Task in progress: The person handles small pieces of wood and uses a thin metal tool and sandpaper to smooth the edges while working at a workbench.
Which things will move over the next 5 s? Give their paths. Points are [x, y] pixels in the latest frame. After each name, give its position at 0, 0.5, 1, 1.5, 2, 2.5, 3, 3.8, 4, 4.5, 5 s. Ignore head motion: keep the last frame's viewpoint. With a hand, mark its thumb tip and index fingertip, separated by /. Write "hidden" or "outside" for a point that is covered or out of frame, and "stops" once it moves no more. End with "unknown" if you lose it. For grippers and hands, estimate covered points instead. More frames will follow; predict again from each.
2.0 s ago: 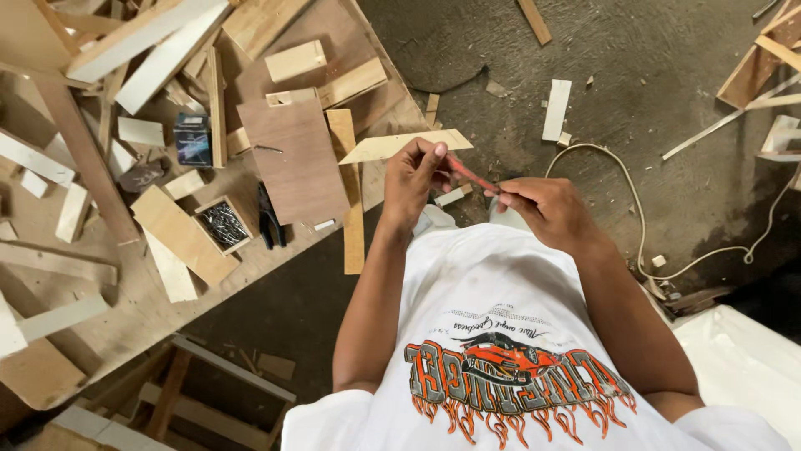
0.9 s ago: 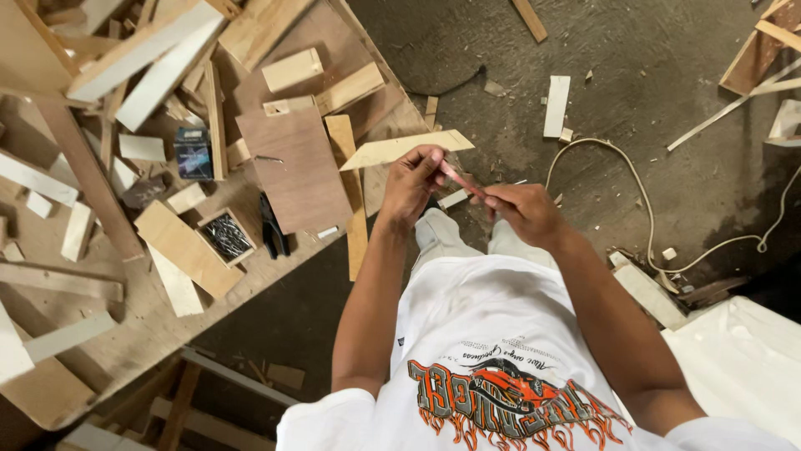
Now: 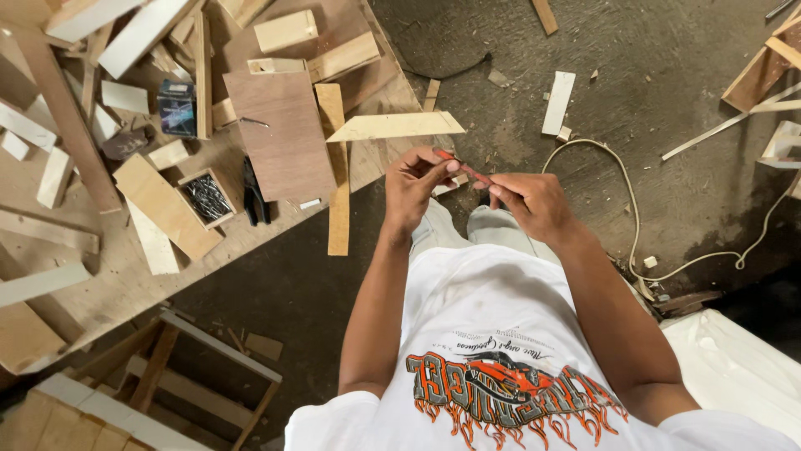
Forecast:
thin red hacksaw blade: [468, 170] [450, 180] [426, 182] [406, 174] [412, 180] [463, 125] [447, 117] [442, 115] [451, 126] [446, 116] [452, 123]
left hand: [451, 164]/[446, 163] [439, 176]/[437, 173] [422, 175]/[403, 181] [398, 183]/[399, 167] [379, 168]/[379, 161] [418, 103]/[416, 90] [408, 98]/[403, 89] [411, 95]/[400, 81] stops
right hand: [492, 188]/[481, 183] [461, 191]/[461, 185] [436, 185]/[443, 181] [431, 186]/[430, 175] [437, 201]/[433, 185] [476, 148]/[482, 153] [459, 137]/[468, 146] [459, 135]/[468, 145] [462, 142]/[468, 150] [462, 137]/[465, 141] [464, 141]/[470, 149]

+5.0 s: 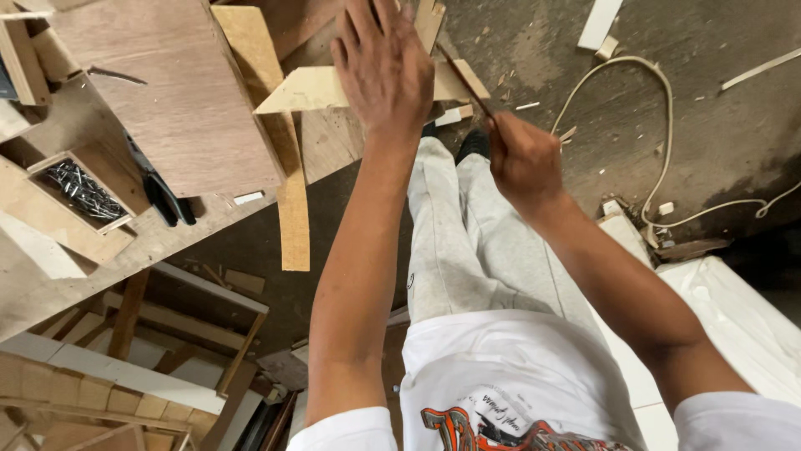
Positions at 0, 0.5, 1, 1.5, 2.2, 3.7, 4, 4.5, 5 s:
thin red hacksaw blade: [467, 83] [455, 76] [458, 74] [464, 89] [458, 77] [467, 98] [474, 103] [448, 75] [462, 88]
right hand: [485, 118]/[492, 128] [481, 116]/[484, 120] [482, 113]/[482, 116] [481, 119]/[484, 126] [481, 118]/[482, 118] [482, 130]/[483, 127] [486, 131]/[485, 127] [477, 122]/[478, 116] [483, 128]/[484, 122]

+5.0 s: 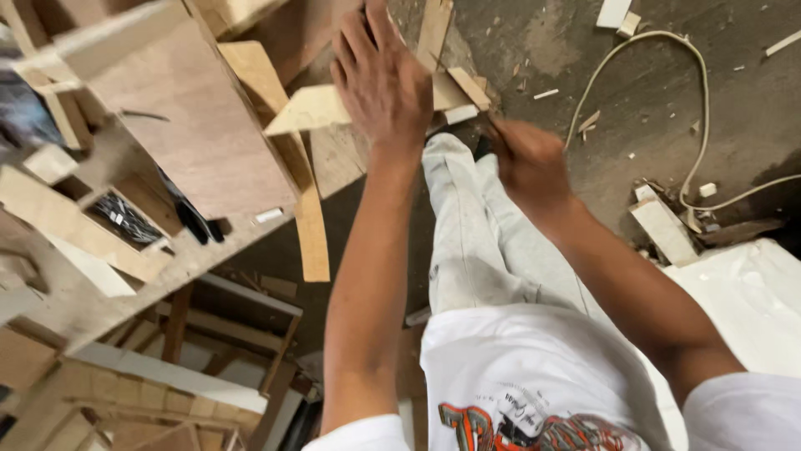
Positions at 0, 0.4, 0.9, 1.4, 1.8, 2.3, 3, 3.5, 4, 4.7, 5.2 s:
thin red hacksaw blade: [466, 94] [481, 113] [445, 76] [478, 111] [479, 110] [455, 71] [467, 88] [446, 82] [476, 102] [476, 106] [451, 76]
left hand: [389, 45]/outside [388, 40]/outside [388, 39]/outside [386, 41]/outside [391, 50]/outside [395, 49]/[371, 5] [400, 51]/[365, 2] [393, 52]/outside [394, 32]/outside stops

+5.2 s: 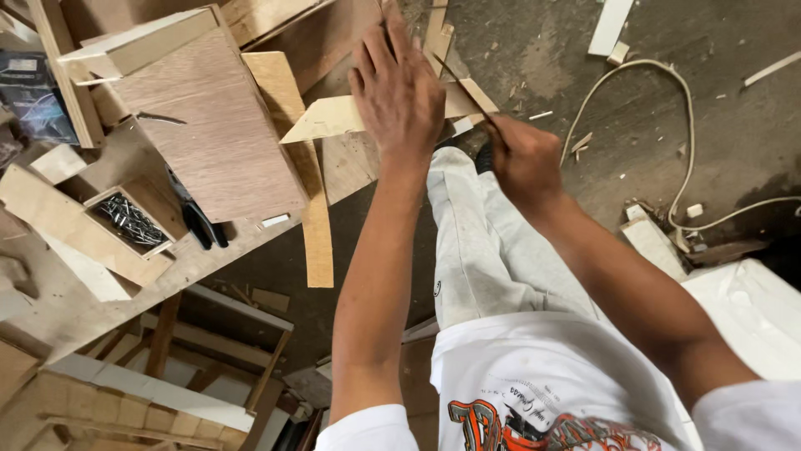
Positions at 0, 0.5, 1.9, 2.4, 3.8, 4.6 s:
thin red hacksaw blade: [464, 89] [481, 118] [466, 85] [457, 82] [455, 74] [473, 92]
left hand: [416, 45]/outside [416, 54]/[388, 8] [425, 33]/[385, 7] [392, 43]/outside [399, 39]/outside [397, 33]/outside
right hand: [495, 132]/[495, 131] [496, 144]/[498, 143] [491, 119]/[497, 133] [498, 121]/[505, 126] [478, 98]/[491, 114] [489, 109]/[497, 124]

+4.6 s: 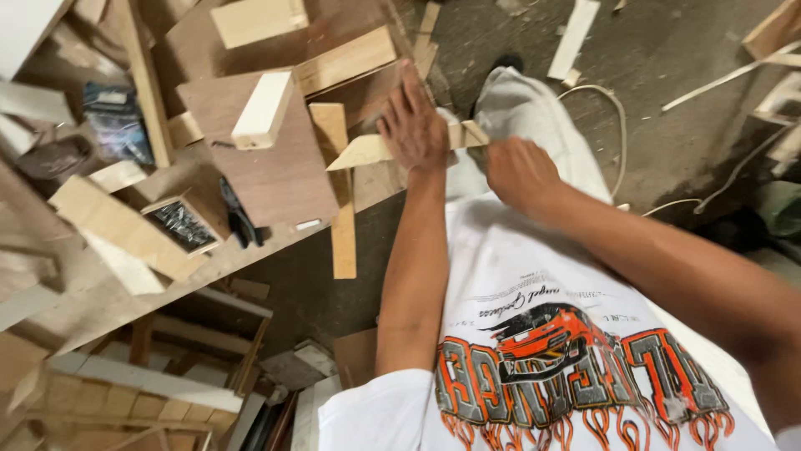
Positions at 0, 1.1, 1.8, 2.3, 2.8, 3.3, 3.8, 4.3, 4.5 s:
right hand: [488, 153]/[492, 161] [504, 162]/[505, 168] [495, 162]/[503, 167] [489, 152]/[491, 160] [498, 166]/[498, 174] [494, 161]/[494, 171] stops

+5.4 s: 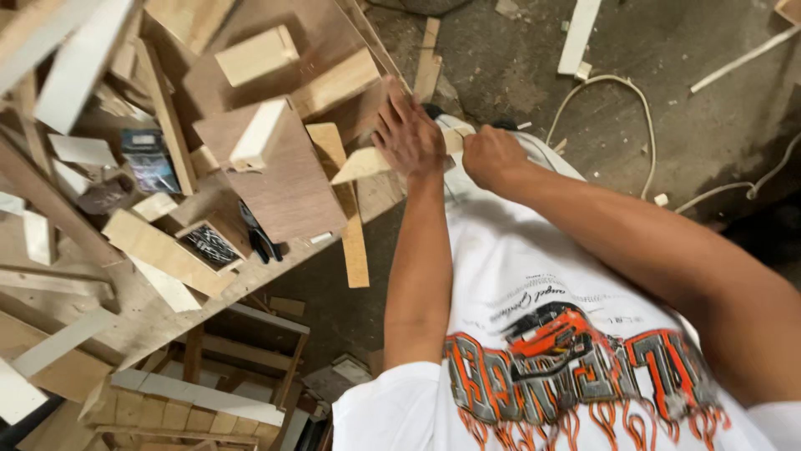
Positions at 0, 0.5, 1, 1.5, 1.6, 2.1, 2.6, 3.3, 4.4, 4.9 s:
thin red hacksaw blade: [459, 135] [467, 144] [469, 143] [475, 146] [484, 152] [471, 142] [471, 143] [471, 139] [476, 146] [518, 125]
right hand: [477, 149]/[484, 159] [485, 163]/[491, 170] [495, 172]/[497, 174] [494, 160]/[496, 172] [502, 171]/[504, 180] [494, 168]/[495, 171] [494, 163]/[495, 172] [492, 158]/[490, 168] [497, 171]/[502, 178] [534, 146]/[546, 152]

